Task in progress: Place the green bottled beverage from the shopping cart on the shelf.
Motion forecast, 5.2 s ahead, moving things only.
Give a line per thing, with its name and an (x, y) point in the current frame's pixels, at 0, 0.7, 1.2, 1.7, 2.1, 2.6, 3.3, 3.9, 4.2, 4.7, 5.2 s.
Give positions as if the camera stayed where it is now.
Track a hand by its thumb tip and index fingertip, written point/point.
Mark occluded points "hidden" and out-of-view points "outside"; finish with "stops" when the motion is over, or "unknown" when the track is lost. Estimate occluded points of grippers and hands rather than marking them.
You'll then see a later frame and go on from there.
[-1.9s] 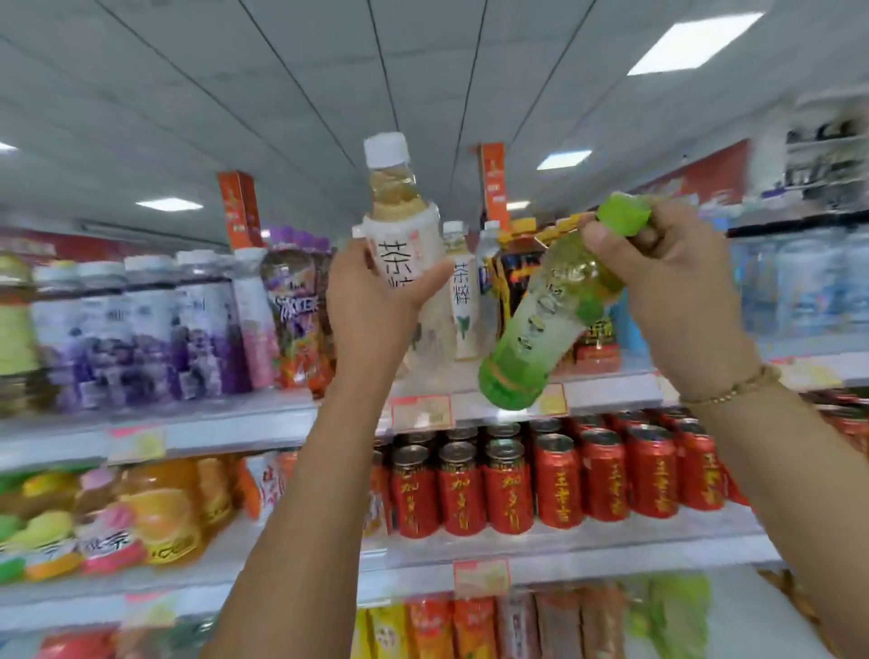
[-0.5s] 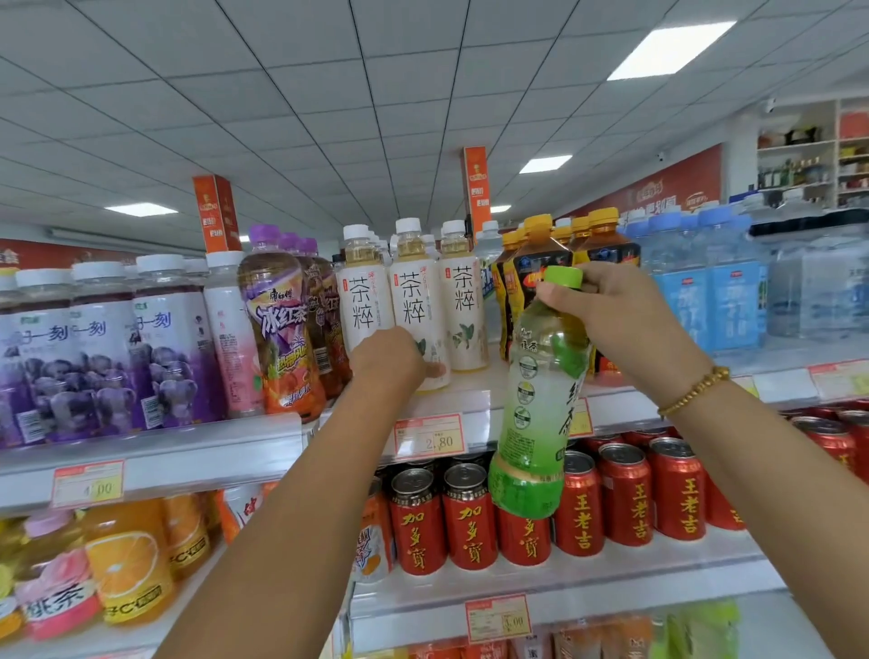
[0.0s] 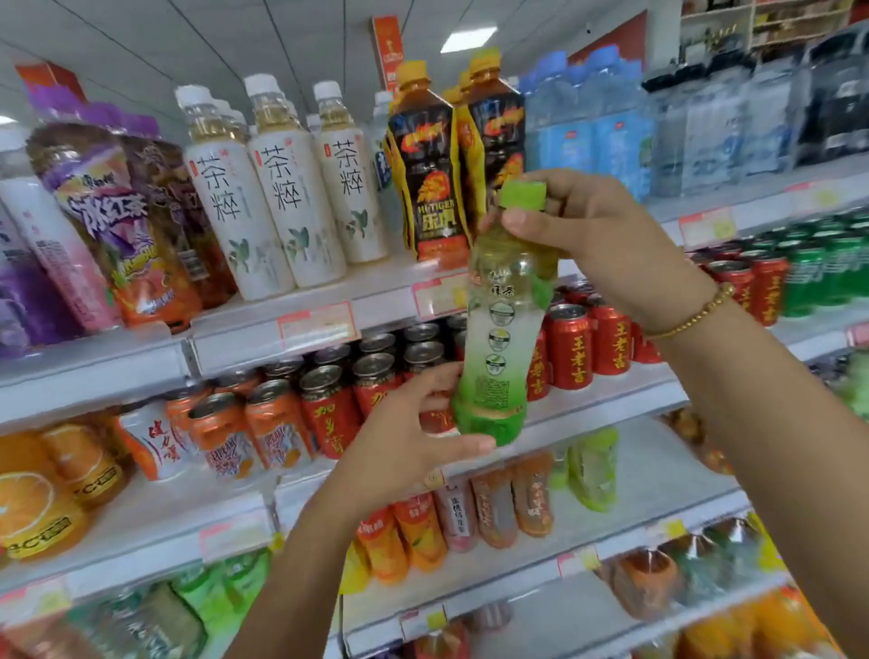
small green tea bottle: (505, 319) (700, 509) (721, 492) (670, 426) (641, 394) (620, 394) (615, 386) stops
small green tea bottle: hidden hidden (620, 413) (620, 413) (620, 413) (620, 413) (604, 406) (595, 402) (592, 399) (588, 391) (590, 388)
left hand: (502, 450)/(482, 371) (735, 626)/(706, 582) (725, 579)/(716, 551) (647, 519)/(649, 491) (627, 517)/(645, 503) (608, 526)/(616, 514) (593, 529)/(608, 524) (600, 526)/(609, 517) (602, 534)/(607, 516) (608, 543)/(604, 515) (609, 543)/(605, 515)
right hand: (502, 222)/(494, 210) (704, 547)/(703, 502) (710, 517)/(698, 492) (648, 436)/(664, 437) (630, 413)/(656, 400) (610, 419)/(630, 406) (572, 418)/(597, 406) (571, 417)/(590, 401) (570, 415)/(589, 399) (569, 414)/(596, 392) (575, 411)/(601, 400)

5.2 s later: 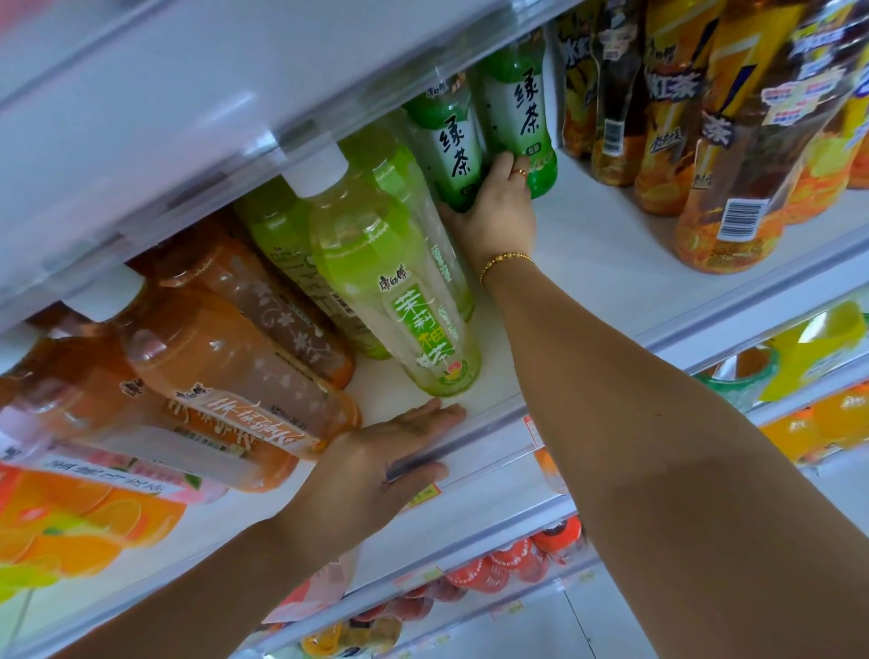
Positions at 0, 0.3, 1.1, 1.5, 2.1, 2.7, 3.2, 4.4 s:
small green tea bottle: (449, 141) (459, 136) (467, 170) (467, 170) (467, 170) (467, 170) (467, 170) hidden
small green tea bottle: hidden hidden outside outside outside outside (557, 270) (509, 216)
small green tea bottle: hidden hidden hidden outside outside outside outside (587, 188)
left hand: (447, 465)/(455, 404) (444, 464)/(455, 402) outside outside outside outside (673, 327)/(525, 232) (546, 261)/(490, 247)
right hand: (440, 201)/(493, 167) (449, 194)/(504, 162) outside outside outside outside unknown

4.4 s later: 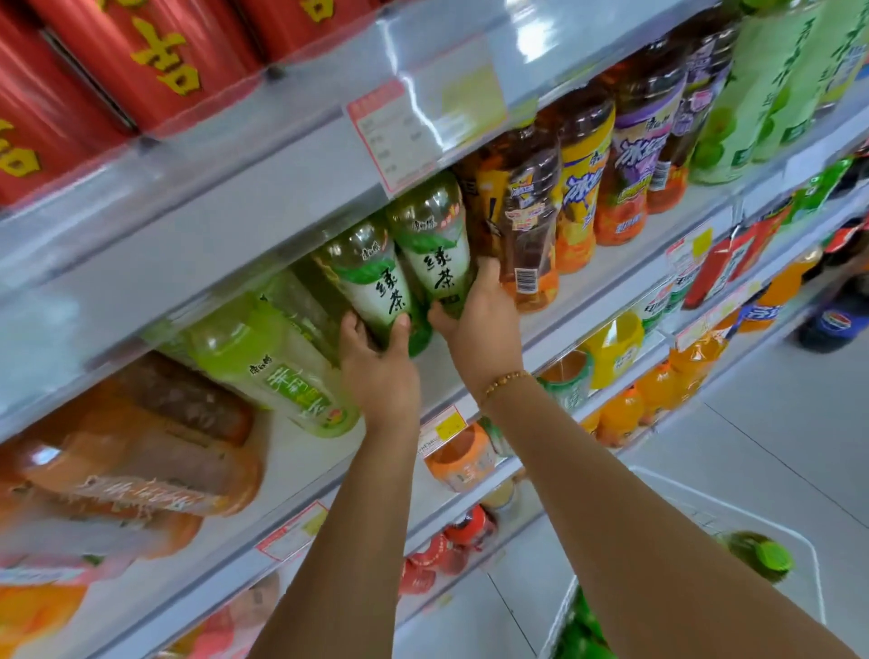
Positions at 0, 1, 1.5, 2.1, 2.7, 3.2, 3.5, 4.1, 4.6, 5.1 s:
small green tea bottle: (372, 279) (363, 254) (346, 240) stops
small green tea bottle: (434, 247) (410, 229) (363, 251) stops
small green tea bottle: outside outside outside outside outside (647, 572) (632, 562) (418, 451) (341, 396) (353, 359)
small green tea bottle: (752, 643) (752, 643) (752, 643) (752, 643) (752, 643) (735, 643) (730, 643) (759, 523) (416, 307) (366, 268)
left hand: (401, 317)/(359, 305) (375, 277)/(348, 273) (571, 461)/(578, 496) outside/(725, 615) outside (703, 635)/(673, 573) (699, 620)/(646, 566) (522, 511)/(417, 444) (391, 418)/(296, 388) (399, 381)/(318, 352)
right hand: (436, 304)/(465, 271) (426, 259)/(442, 219) (662, 478)/(677, 521) outside outside outside/(765, 641) outside/(766, 649) outside (401, 270)/(426, 212) (310, 276)/(345, 202)

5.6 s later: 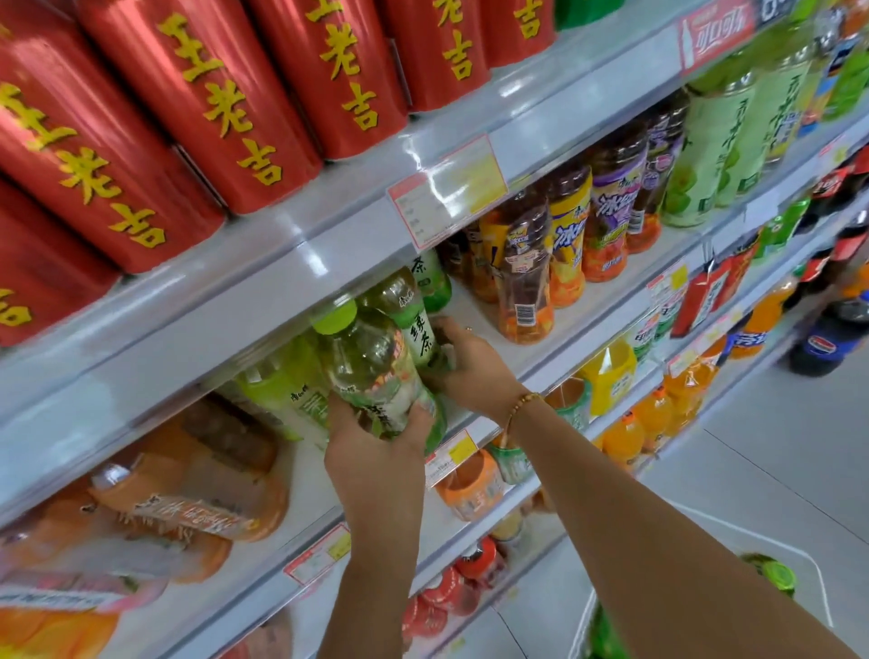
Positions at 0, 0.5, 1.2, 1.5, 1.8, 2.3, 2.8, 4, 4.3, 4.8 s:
small green tea bottle: (376, 374) (390, 329) (366, 314) (359, 308) (342, 311) (322, 291) (311, 288) (341, 310) stops
small green tea bottle: (403, 315) (441, 288) (436, 281) (436, 278) (434, 280) (434, 277) (435, 274) (425, 262) stops
left hand: (421, 407)/(370, 372) (424, 337)/(365, 341) (405, 339)/(365, 357) (398, 335)/(360, 347) (384, 331)/(374, 354) (351, 322)/(340, 323) (344, 322)/(329, 323) (387, 456)/(398, 432) (384, 472)/(397, 445) (388, 469)/(397, 441)
right hand: (413, 373)/(420, 322) (438, 337)/(465, 294) (432, 328)/(463, 293) (431, 327)/(461, 293) (432, 326)/(460, 295) (433, 327)/(463, 290) (431, 326)/(461, 290) (345, 354)/(374, 318) (340, 349)/(374, 321) (425, 302)/(455, 287)

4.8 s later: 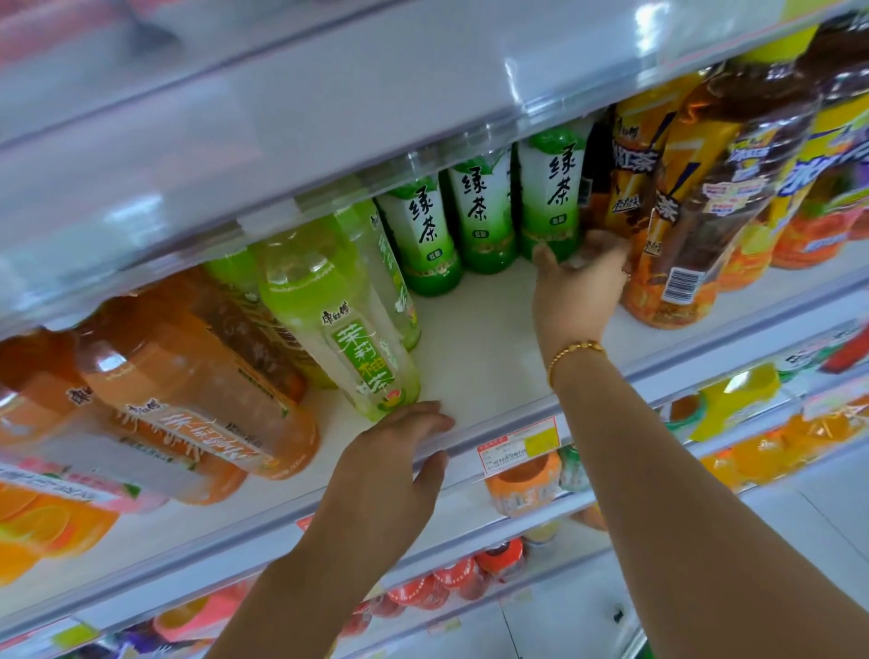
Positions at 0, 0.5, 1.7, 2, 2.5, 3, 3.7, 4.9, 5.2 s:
small green tea bottle: (551, 187) (542, 190) hidden hidden hidden (558, 204) (558, 204) hidden hidden
small green tea bottle: hidden hidden outside outside outside outside (496, 385) (525, 230) (514, 222)
left hand: (445, 442)/(463, 410) (451, 431)/(469, 396) outside outside outside outside (562, 469)/(539, 394) (616, 234)/(536, 201) (584, 278)/(545, 259)
right hand: (532, 245)/(575, 236) (554, 227)/(572, 212) outside outside outside outside (616, 467)/(565, 411) (672, 371)/(714, 347) (674, 373)/(717, 353)

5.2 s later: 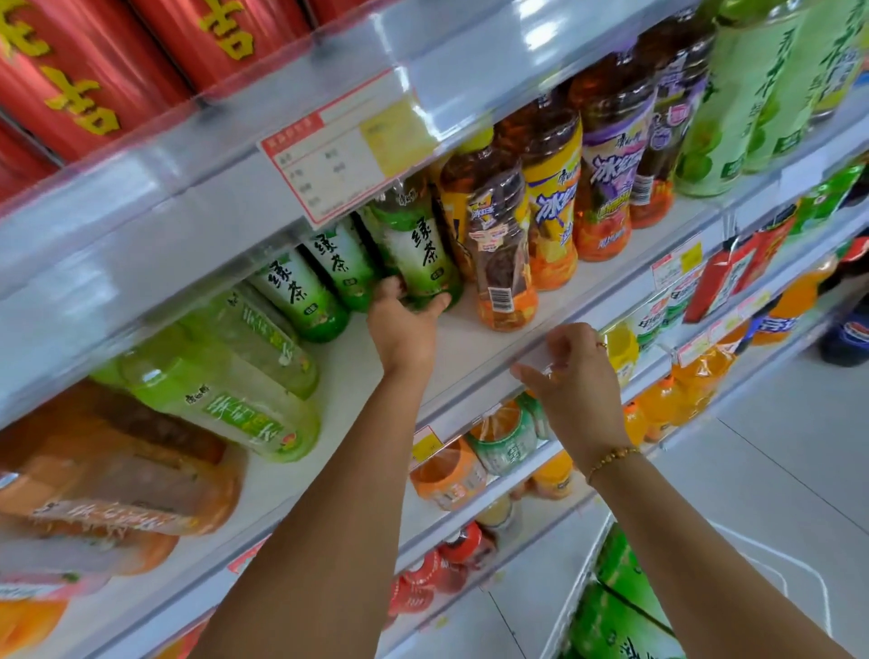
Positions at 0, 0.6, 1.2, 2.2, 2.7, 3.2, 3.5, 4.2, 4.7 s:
small green tea bottle: (411, 245) (395, 232) (395, 232) (395, 232) (395, 232) hidden hidden hidden hidden
large green tea bottle: outside outside outside outside outside (543, 582) (511, 574) (350, 646) (320, 558)
large green tea bottle: (618, 632) (618, 632) (618, 632) (618, 632) (618, 632) outside (633, 652) outside (356, 587)
left hand: (445, 298)/(413, 287) (523, 395)/(509, 443) outside outside outside outside/(548, 569) (543, 644)/(504, 557) outside (326, 613)/(272, 577)
right hand: (517, 366)/(546, 344) (599, 407)/(628, 433) outside outside outside outside outside outside (328, 627)/(355, 599)

